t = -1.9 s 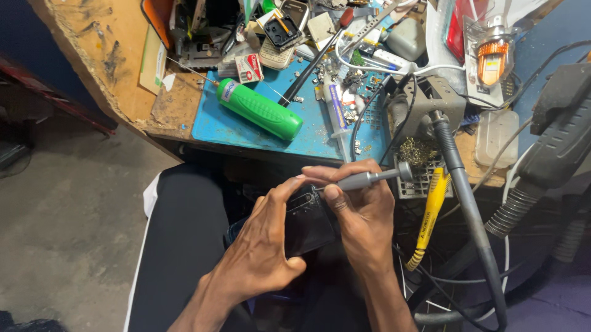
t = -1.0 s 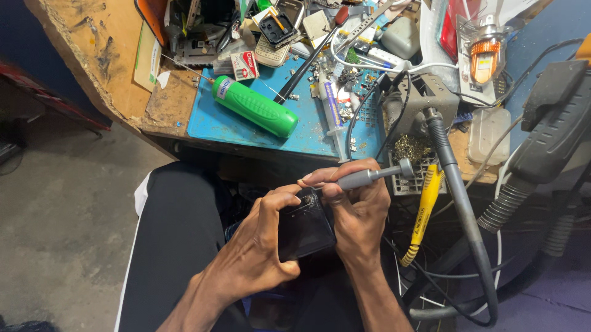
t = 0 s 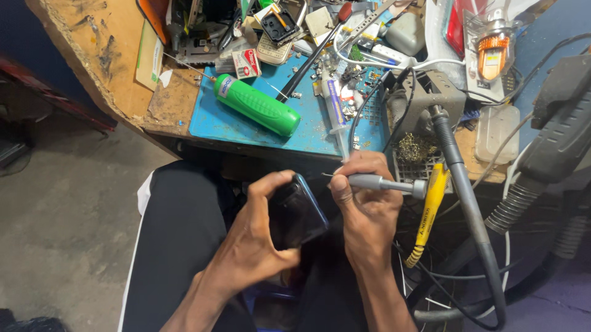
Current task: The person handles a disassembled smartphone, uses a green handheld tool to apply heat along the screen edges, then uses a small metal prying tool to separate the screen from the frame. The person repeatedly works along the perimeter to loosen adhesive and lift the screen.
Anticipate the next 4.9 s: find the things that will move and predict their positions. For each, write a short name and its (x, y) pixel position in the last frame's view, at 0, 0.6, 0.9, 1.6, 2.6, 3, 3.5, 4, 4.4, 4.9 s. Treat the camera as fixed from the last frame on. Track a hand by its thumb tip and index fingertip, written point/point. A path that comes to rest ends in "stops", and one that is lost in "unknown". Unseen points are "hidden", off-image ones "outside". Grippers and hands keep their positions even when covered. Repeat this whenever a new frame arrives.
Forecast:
dark blue smartphone: (281, 221) (269, 195) (273, 200) (271, 205) (255, 145) (261, 155) (258, 159) (253, 162) stops
gray metal precision screwdriver: (377, 184) (366, 196) (363, 189) (363, 179) (353, 99) (349, 105) (352, 111) (343, 115) (343, 117) (346, 121)
left hand: (298, 247)/(281, 174) (292, 215)/(266, 143) (291, 225)/(278, 153) (286, 232)/(291, 160) (282, 171)/(292, 83) (283, 180)/(294, 95) (279, 182)/(285, 98) (273, 183)/(275, 102) (274, 187)/(276, 104) (279, 187)/(274, 103)
right hand: (332, 174)/(339, 178) (341, 188)/(327, 183) (332, 185)/(332, 182) (332, 173)/(329, 183) (331, 96)/(316, 117) (328, 110)/(319, 136) (317, 122)/(362, 72) (293, 164)/(386, 66) (295, 162)/(381, 69) (299, 157)/(369, 89)

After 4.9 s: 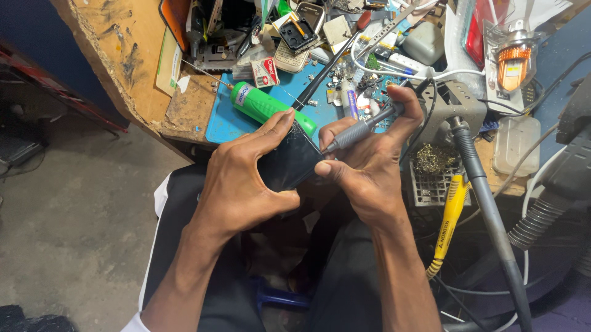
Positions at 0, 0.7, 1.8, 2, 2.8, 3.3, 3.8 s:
dark blue smartphone: (266, 170) (271, 175) (277, 178) (279, 178) (279, 214) (275, 229) (270, 239)
gray metal precision screwdriver: (361, 129) (364, 126) (369, 127) (370, 126) (362, 127) (348, 132) (336, 133)
left hand: (290, 194)/(288, 109) (301, 190)/(279, 112) (310, 191)/(273, 113) (312, 186)/(271, 110) (312, 180)/(299, 139) (298, 164)/(299, 158) (298, 175)/(301, 171)
right hand: (312, 165)/(385, 97) (314, 160)/(394, 84) (315, 153)/(395, 97) (313, 150)/(396, 97) (325, 142)/(389, 85) (320, 141)/(361, 87) (316, 138)/(337, 87)

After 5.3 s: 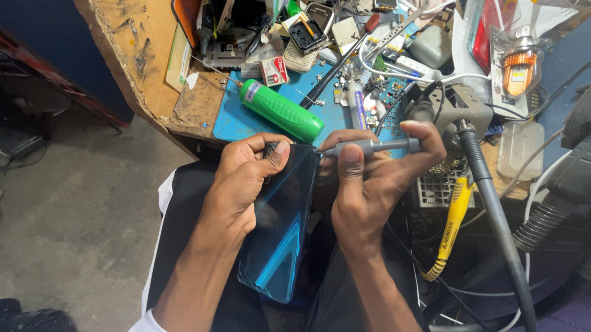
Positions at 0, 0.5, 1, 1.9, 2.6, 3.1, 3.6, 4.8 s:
dark blue smartphone: (279, 218) (279, 217) (276, 226) (273, 228) (262, 218) (262, 215) (298, 214) (278, 200)
gray metal precision screwdriver: (368, 148) (364, 160) (369, 142) (371, 137) (367, 150) (351, 157) (371, 155) (323, 170)
left hand: (291, 144)/(293, 144) (287, 146)/(290, 144) (295, 153)/(299, 153) (293, 148)/(299, 156) (269, 140)/(278, 145) (264, 137)/(273, 145) (290, 141)/(298, 147) (266, 134)/(272, 139)
right hand: (348, 141)/(394, 134) (344, 150)/(387, 155) (368, 130)/(394, 113) (366, 131)/(401, 103) (358, 147)/(399, 128) (323, 160)/(377, 151) (333, 144)/(398, 153) (300, 160)/(304, 139)

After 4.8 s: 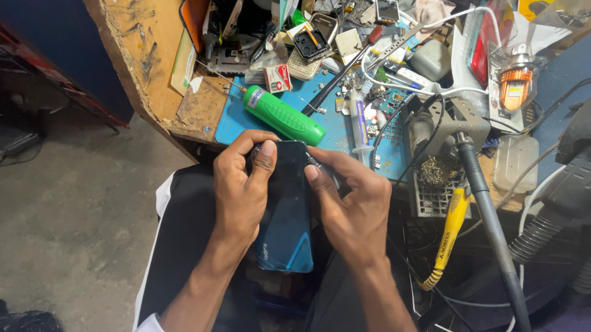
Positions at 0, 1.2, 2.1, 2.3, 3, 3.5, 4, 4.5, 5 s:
dark blue smartphone: (284, 205) (270, 202) (275, 208) (275, 207) (271, 184) (259, 171) (264, 174) (261, 160) (273, 153)
gray metal precision screwdriver: (331, 177) (336, 165) (358, 158) (355, 159) (345, 168) (339, 178) (343, 181) (361, 180) (379, 174)
left hand: (275, 140)/(280, 145) (258, 135)/(267, 138) (271, 139)/(279, 145) (270, 139)/(278, 144) (246, 118)/(255, 124) (224, 106)/(231, 115) (227, 111)/(235, 119) (212, 107)/(218, 111) (238, 108)/(241, 99)
right hand: (308, 167)/(313, 146) (330, 171)/(342, 151) (358, 156)/(385, 135) (353, 154)/(382, 130) (328, 166)/(363, 128) (322, 181)/(344, 154) (325, 182)/(345, 157) (328, 188)/(344, 168) (336, 181)/(362, 166)

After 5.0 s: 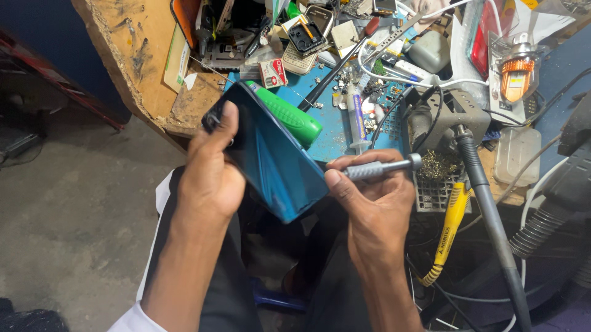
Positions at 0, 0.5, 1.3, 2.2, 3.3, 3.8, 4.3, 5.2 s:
dark blue smartphone: (267, 150) (267, 149) (274, 153) (258, 143) (266, 143) (280, 148) (293, 158) (276, 150)
gray metal precision screwdriver: (373, 170) (376, 164) (364, 165) (373, 180) (374, 199) (391, 169) (372, 164) (379, 171)
left hand: (230, 105)/(234, 96) (282, 150)/(287, 131) (282, 146)/(294, 141) (258, 130)/(273, 124) (261, 128)/(275, 119) (284, 135)/(294, 127) (300, 147)/(309, 147) (279, 137)/(288, 131)
right hand: (330, 177)/(357, 162) (361, 159)/(353, 158) (351, 175)/(344, 175) (349, 180)/(350, 175) (354, 191)/(356, 181) (379, 164)/(364, 168) (369, 152)/(353, 172) (392, 154)/(368, 169)

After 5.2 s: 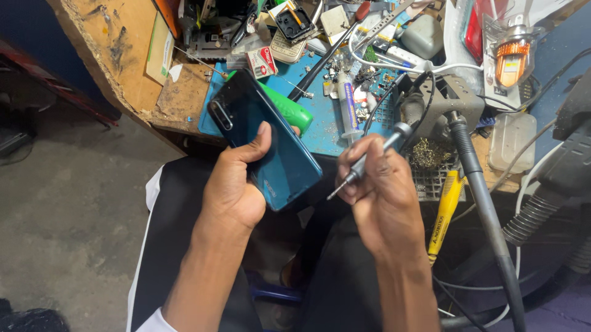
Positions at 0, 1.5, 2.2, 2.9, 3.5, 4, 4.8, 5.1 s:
dark blue smartphone: (264, 141) (251, 133) (254, 130) (266, 144) (263, 142) (249, 134) (253, 122) (255, 120)
gray metal precision screwdriver: (369, 160) (381, 174) (390, 173) (376, 172) (363, 170) (363, 173) (359, 168) (360, 164)
left hand: (266, 128)/(276, 121) (249, 121)/(259, 110) (255, 120)/(264, 105) (275, 133)/(274, 124) (257, 120)/(267, 122) (219, 115)/(259, 100) (252, 105)/(257, 85) (254, 103)/(262, 83)
right hand: (382, 143)/(358, 159) (367, 166)/(361, 162) (382, 165)/(370, 167) (365, 172)/(354, 163) (338, 172)/(335, 173) (344, 169)/(341, 164) (345, 163)/(341, 157) (344, 161)/(341, 154)

